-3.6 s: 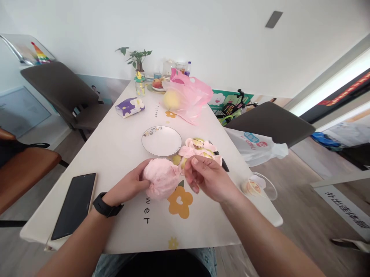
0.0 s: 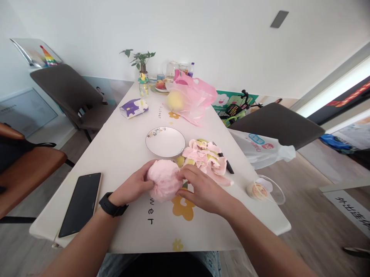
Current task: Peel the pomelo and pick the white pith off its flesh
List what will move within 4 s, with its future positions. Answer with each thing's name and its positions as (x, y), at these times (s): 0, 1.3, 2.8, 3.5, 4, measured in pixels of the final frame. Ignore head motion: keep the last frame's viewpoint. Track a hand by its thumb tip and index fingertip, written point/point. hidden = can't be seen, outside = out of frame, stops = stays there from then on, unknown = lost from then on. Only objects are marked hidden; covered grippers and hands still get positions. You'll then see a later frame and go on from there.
right hand: (179, 192)/(178, 181) (179, 191)/(178, 192) (177, 197)/(173, 192) (177, 197)/(172, 197) (193, 190)/(190, 194)

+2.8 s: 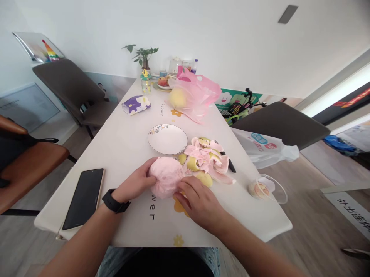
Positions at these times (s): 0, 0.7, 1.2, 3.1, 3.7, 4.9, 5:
peeled pink pomelo: (166, 176) (167, 176) (167, 177) (181, 177) (179, 176) (174, 175) (173, 175)
left hand: (156, 180)/(164, 158) (156, 180)/(165, 159) (155, 180)/(164, 158) (176, 185)/(180, 165) (172, 184)/(177, 163) (168, 182)/(173, 160) (167, 181)/(173, 160)
right hand: (179, 193)/(176, 189) (179, 194)/(175, 194) (195, 187)/(193, 192) unknown

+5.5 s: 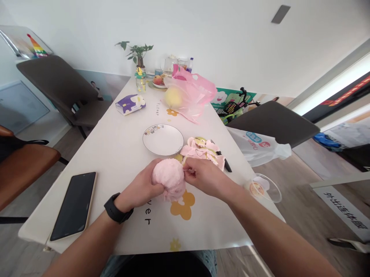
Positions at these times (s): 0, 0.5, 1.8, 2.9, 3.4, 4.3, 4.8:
peeled pink pomelo: (169, 178) (169, 179) (169, 178) (176, 183) (176, 184) (174, 182) (174, 181)
left hand: (160, 186)/(168, 162) (160, 187)/(169, 163) (162, 185)/(169, 162) (169, 192)/(174, 165) (169, 193)/(174, 166) (164, 190)/(167, 163) (165, 191)/(169, 163)
right hand: (188, 173)/(188, 175) (188, 173)/(184, 171) (179, 178)/(179, 169) (193, 181)/(195, 180) (194, 178)/(199, 180) (200, 157)/(197, 145) (188, 189)/(186, 176)

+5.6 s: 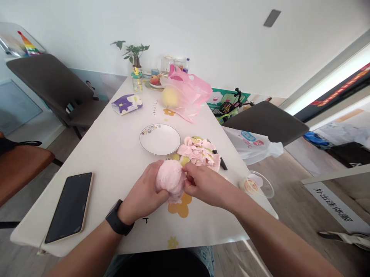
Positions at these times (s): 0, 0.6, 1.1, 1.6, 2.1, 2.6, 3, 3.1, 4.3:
peeled pink pomelo: (171, 179) (170, 179) (169, 179) (170, 180) (169, 181) (171, 179) (176, 179) stops
left hand: (162, 189)/(166, 162) (160, 188)/(165, 162) (159, 189)/(164, 162) (159, 189)/(167, 163) (158, 189)/(167, 163) (161, 189)/(166, 162) (172, 190)/(173, 165) (175, 188)/(176, 165) (173, 186)/(177, 165)
right hand: (188, 183)/(187, 180) (186, 181)/(182, 175) (183, 179)/(181, 173) (187, 176)/(185, 175) (187, 174)/(185, 174) (191, 159)/(192, 166) (184, 191)/(184, 174) (189, 190)/(190, 181) (194, 180)/(192, 181)

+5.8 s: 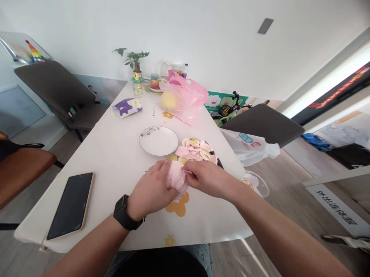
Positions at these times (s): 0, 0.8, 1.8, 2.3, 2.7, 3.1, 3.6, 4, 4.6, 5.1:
peeled pink pomelo: (176, 178) (177, 180) (178, 183) (178, 183) (179, 185) (178, 185) (178, 185) (176, 182) (169, 186) (162, 179)
left hand: (170, 186)/(175, 166) (170, 187)/(175, 166) (169, 191)/(177, 167) (168, 193)/(177, 169) (167, 194)/(177, 169) (167, 194)/(179, 168) (168, 194)/(178, 168) (165, 193)/(173, 166) (155, 196)/(162, 169) (156, 192)/(148, 163)
right hand: (191, 176)/(193, 178) (189, 175)/(192, 177) (191, 178)/(193, 176) (191, 178)/(194, 175) (190, 176)/(192, 176) (191, 176)/(193, 174) (190, 175)/(193, 174) (192, 151)/(192, 155) (180, 194)/(173, 172) (169, 194)/(169, 163)

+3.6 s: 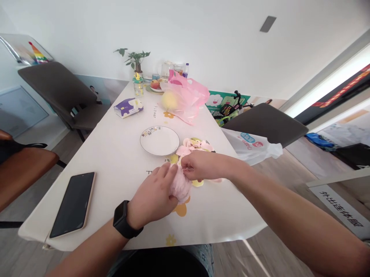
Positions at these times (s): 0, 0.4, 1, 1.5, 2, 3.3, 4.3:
peeled pink pomelo: (179, 185) (177, 182) (170, 186) (163, 179) (154, 175) (161, 174) (162, 173)
left hand: (169, 194)/(179, 167) (166, 193)/(174, 166) (156, 196)/(163, 169) (157, 192)/(149, 163) (152, 173)/(147, 165) (163, 177)/(156, 157) (156, 187)/(158, 161)
right hand: (191, 174)/(194, 174) (193, 151)/(193, 154) (181, 194)/(174, 171) (170, 194)/(170, 163) (165, 190)/(168, 164) unknown

